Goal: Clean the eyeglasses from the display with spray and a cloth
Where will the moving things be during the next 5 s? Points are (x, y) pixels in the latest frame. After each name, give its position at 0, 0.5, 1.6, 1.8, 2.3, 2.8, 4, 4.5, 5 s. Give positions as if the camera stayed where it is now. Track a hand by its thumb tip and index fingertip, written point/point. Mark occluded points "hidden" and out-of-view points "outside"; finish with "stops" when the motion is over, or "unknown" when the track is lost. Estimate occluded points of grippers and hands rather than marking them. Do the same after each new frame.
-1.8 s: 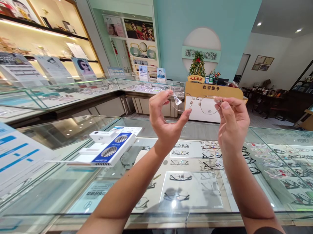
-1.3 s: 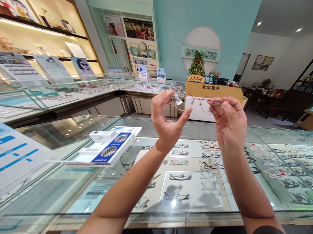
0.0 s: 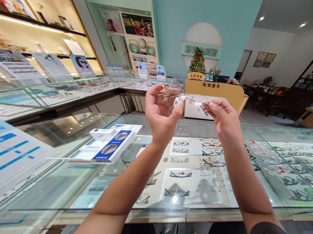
thin gold wire-frame eyeglasses: (190, 102) (190, 124) (209, 139) stops
glass-fronted display drawer: hidden hidden hidden hidden (228, 224) (228, 224) outside outside outside
left hand: (182, 105)/(167, 86) (193, 113)/(196, 115) (184, 124)/(185, 126) (184, 124)/(184, 127) (196, 135)/(194, 138) (209, 139)/(202, 141) (212, 143)/(205, 144) (212, 142)/(205, 142) (217, 149)/(210, 150)
right hand: (209, 102)/(208, 104) (194, 123)/(191, 125) (212, 137)/(209, 137) (211, 133)/(210, 134) (252, 179)/(259, 190) unknown

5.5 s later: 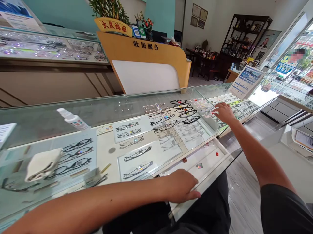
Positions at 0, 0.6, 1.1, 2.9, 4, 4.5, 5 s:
clear-frame eyeglasses: (209, 113) (208, 112) (208, 112) hidden (203, 130) stops
left hand: (200, 194)/(195, 188) (198, 204)/(201, 199) (198, 213)/(201, 201) (198, 214)/(202, 199) (196, 212)/(201, 198) (197, 216)/(201, 197) (198, 217)/(202, 198)

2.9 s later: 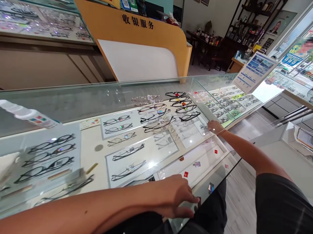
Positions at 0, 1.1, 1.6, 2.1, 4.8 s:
clear pinkish eyeglasses: (202, 99) (202, 99) (202, 99) (202, 99) (199, 117)

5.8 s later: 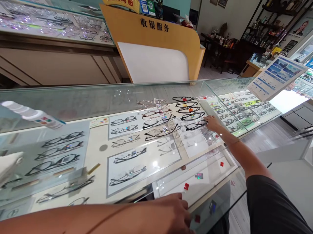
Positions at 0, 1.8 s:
right hand: (206, 124)/(203, 121) (207, 101)/(206, 98)

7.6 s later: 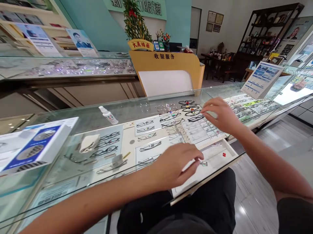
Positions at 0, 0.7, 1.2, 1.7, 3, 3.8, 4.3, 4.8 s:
bunch of two black eyeglasses: (194, 116) (194, 117) (194, 116) (212, 166) (198, 138) stops
left hand: (201, 166)/(204, 164) (205, 195)/(213, 192) (199, 200)/(214, 194) unknown
right hand: (201, 114)/(198, 115) (197, 118)/(196, 119) (198, 117)/(197, 118) (219, 163)/(217, 165) (201, 137)/(199, 138) (206, 164)/(206, 167) (193, 107)/(192, 108) (191, 109)/(191, 109)

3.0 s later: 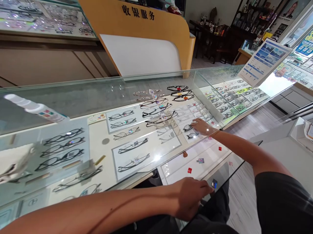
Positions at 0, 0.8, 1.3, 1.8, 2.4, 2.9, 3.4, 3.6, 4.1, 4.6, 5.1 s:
bunch of dark eyeglasses with orange and yellow tags: (182, 96) (182, 96) (182, 96) (180, 94) (195, 117) (201, 155) (187, 121) (186, 116) stops
right hand: (194, 128)/(192, 130) (204, 163)/(204, 165) (187, 94)/(185, 96) (184, 97)/(183, 97) (200, 118)/(198, 120) (207, 151)/(204, 154) (192, 121)/(189, 123) (190, 118)/(187, 119) (190, 119)/(186, 120) (188, 119)/(186, 120) (187, 118)/(187, 120)

